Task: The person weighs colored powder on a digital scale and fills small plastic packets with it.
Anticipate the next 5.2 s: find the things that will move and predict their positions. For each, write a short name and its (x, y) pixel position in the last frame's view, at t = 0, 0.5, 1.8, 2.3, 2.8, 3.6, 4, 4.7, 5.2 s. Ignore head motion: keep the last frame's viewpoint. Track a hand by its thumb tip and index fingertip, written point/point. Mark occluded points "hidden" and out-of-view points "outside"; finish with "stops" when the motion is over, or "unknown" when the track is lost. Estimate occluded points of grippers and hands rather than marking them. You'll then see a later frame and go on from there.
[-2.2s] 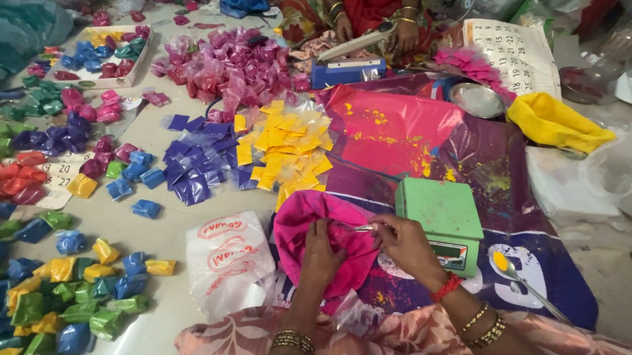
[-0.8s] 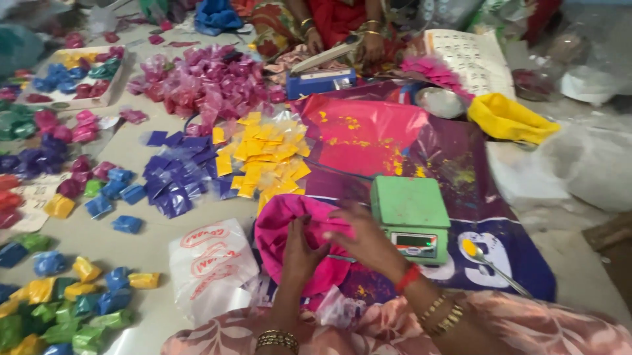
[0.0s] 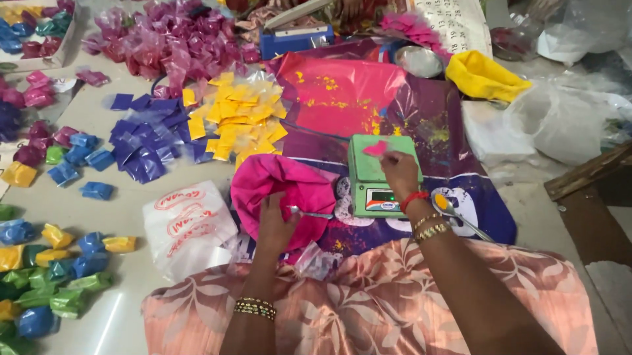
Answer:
small clear packet of pink powder: hidden hidden (332, 239) (346, 229) (338, 242) (348, 245) (358, 231) (356, 238) (338, 226)
left hand: (299, 212)/(282, 192) (299, 214)/(287, 197) (300, 243)/(300, 241) (344, 231)/(340, 217) (327, 233)/(327, 232) (349, 243)/(357, 219) (350, 260)/(353, 211) (353, 249)/(347, 222) (352, 231)/(342, 222)
right hand: (382, 159)/(383, 156) (316, 262)/(319, 237) (356, 226)/(358, 222) (352, 232)/(358, 226) (346, 238)/(342, 231) (349, 247)/(345, 241) (362, 235)/(355, 234) (355, 241)/(354, 238) (395, 165)/(389, 141)

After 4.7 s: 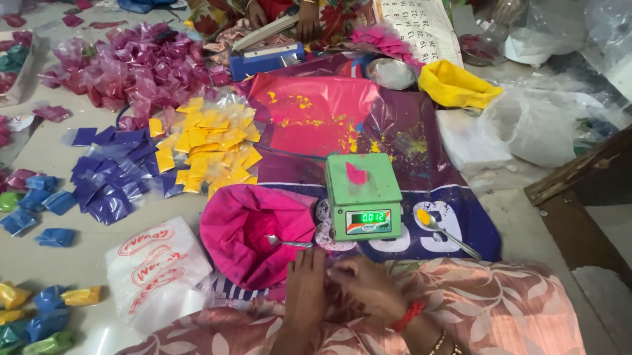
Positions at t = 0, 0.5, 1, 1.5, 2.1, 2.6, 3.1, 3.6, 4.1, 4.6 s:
small steel spoon for pink powder: (287, 242) (287, 242) (287, 242) (287, 242) (287, 242) (287, 242) (292, 224) (286, 245) (300, 229) (302, 203)
small clear packet of pink powder: (357, 175) (357, 175) (344, 169) (317, 139) (285, 102) (267, 121) hidden hidden hidden hidden
small clear packet of pink powder: (334, 271) (313, 259) (307, 251) (307, 252) (299, 245) (255, 231) (212, 239) (214, 236) (238, 236) (263, 234)
left hand: (331, 284)/(323, 255) (328, 265)/(317, 255) (326, 257)/(313, 247) (328, 257)/(313, 245) (313, 245)/(302, 235) (279, 230)/(259, 218) (239, 232)/(215, 226) (240, 230)/(217, 223) (261, 242)/(235, 227) (280, 246)/(253, 224)
right hand: (332, 274)/(332, 270) (370, 190)/(362, 165) (349, 172)/(348, 154) (348, 159)/(347, 155) (301, 102)/(298, 101) (326, 269)/(322, 255) (308, 229)/(304, 226) (302, 242)/(297, 240) (321, 227)/(315, 225) (336, 196)/(328, 195)

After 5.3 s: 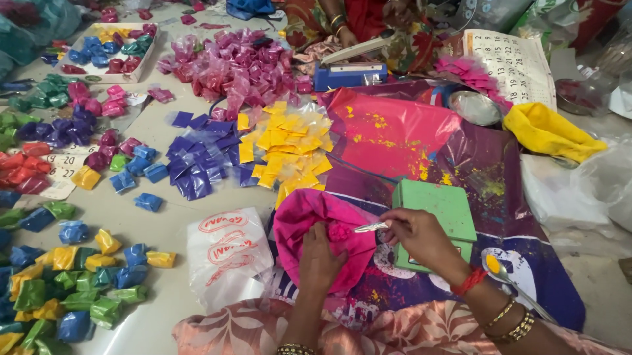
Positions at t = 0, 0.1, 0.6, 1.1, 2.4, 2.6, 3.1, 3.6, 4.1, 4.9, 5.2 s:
small steel spoon for pink powder: (361, 229) (361, 226) (368, 229) hidden (343, 254) stops
small clear packet of pink powder: (336, 240) (337, 237) (324, 228) (341, 235) (426, 205) (427, 210) stops
small clear packet of pink powder: hidden hidden hidden hidden hidden hidden hidden (366, 277) (382, 286) (389, 321) (402, 327)
left hand: (347, 253)/(324, 223) (348, 251)/(325, 221) (347, 234)/(327, 221) (353, 241)/(333, 221) (336, 249)/(329, 248) (334, 251)/(328, 246) (333, 250)/(330, 242) (349, 265)/(351, 266) (361, 280)/(362, 283) (383, 316)/(384, 309) (389, 326)/(395, 308)
right hand: (390, 222)/(381, 222) (384, 227)/(376, 222) (397, 239)/(394, 229) (338, 241)/(341, 225) (440, 214)/(440, 212) (400, 269)/(400, 254) (339, 307)/(335, 293) (383, 280)/(379, 273) (403, 298)/(400, 287) (400, 333)/(403, 324) (411, 328)/(415, 324)

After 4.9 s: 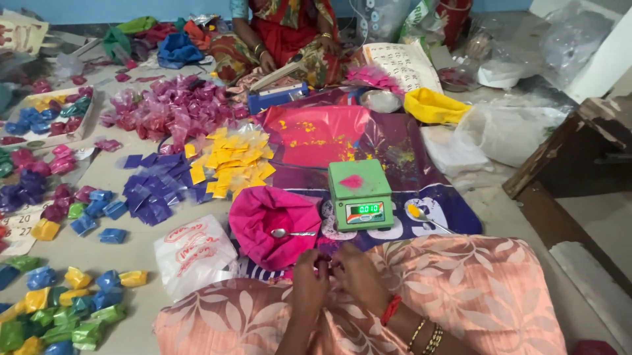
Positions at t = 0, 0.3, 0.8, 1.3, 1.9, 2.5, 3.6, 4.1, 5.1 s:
small steel spoon for pink powder: (292, 234) (292, 234) (292, 234) (292, 234) (292, 234) (292, 234) (299, 219) (296, 240) (297, 222)
small clear packet of pink powder: (352, 181) (352, 181) (352, 181) (352, 181) (348, 182) (305, 145) stops
small clear packet of pink powder: (327, 263) (336, 263) (343, 267) (331, 246) (277, 217) (241, 209) (255, 249) stops
left hand: (323, 263)/(323, 257) (328, 268)/(330, 253) (343, 272)/(342, 249) (335, 251)/(326, 235) (297, 214)/(281, 210) (256, 200)/(243, 203) (269, 243)/(262, 247) (272, 245)/(267, 252) (273, 240)/(266, 246)
right hand: (335, 268)/(336, 262) (340, 260)/(342, 256) (350, 266)/(347, 259) (336, 243)/(332, 241) (348, 170)/(346, 167) (290, 184)/(288, 183) (314, 227)/(310, 224) (310, 247)/(298, 241) (307, 226)/(301, 221)

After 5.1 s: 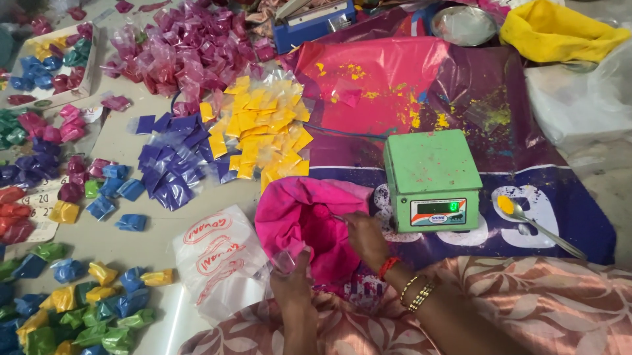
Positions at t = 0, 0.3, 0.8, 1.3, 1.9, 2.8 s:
small steel spoon for pink powder: (338, 218) (335, 223) (327, 226) (342, 205) (343, 218) hidden
small clear packet of pink powder: (286, 261) (285, 260) (289, 259) (308, 237) (315, 235) (319, 229)
left hand: (308, 250)/(300, 256) (307, 250)/(301, 258) (307, 250)/(289, 249) (326, 241)/(292, 230) (332, 240)/(296, 223) (336, 233)/(306, 221)
right hand: (350, 222)/(342, 216) (345, 225)/(338, 219) (344, 229)/(336, 223) (369, 199)/(361, 200) (365, 207)/(360, 210) (353, 244)/(329, 230)

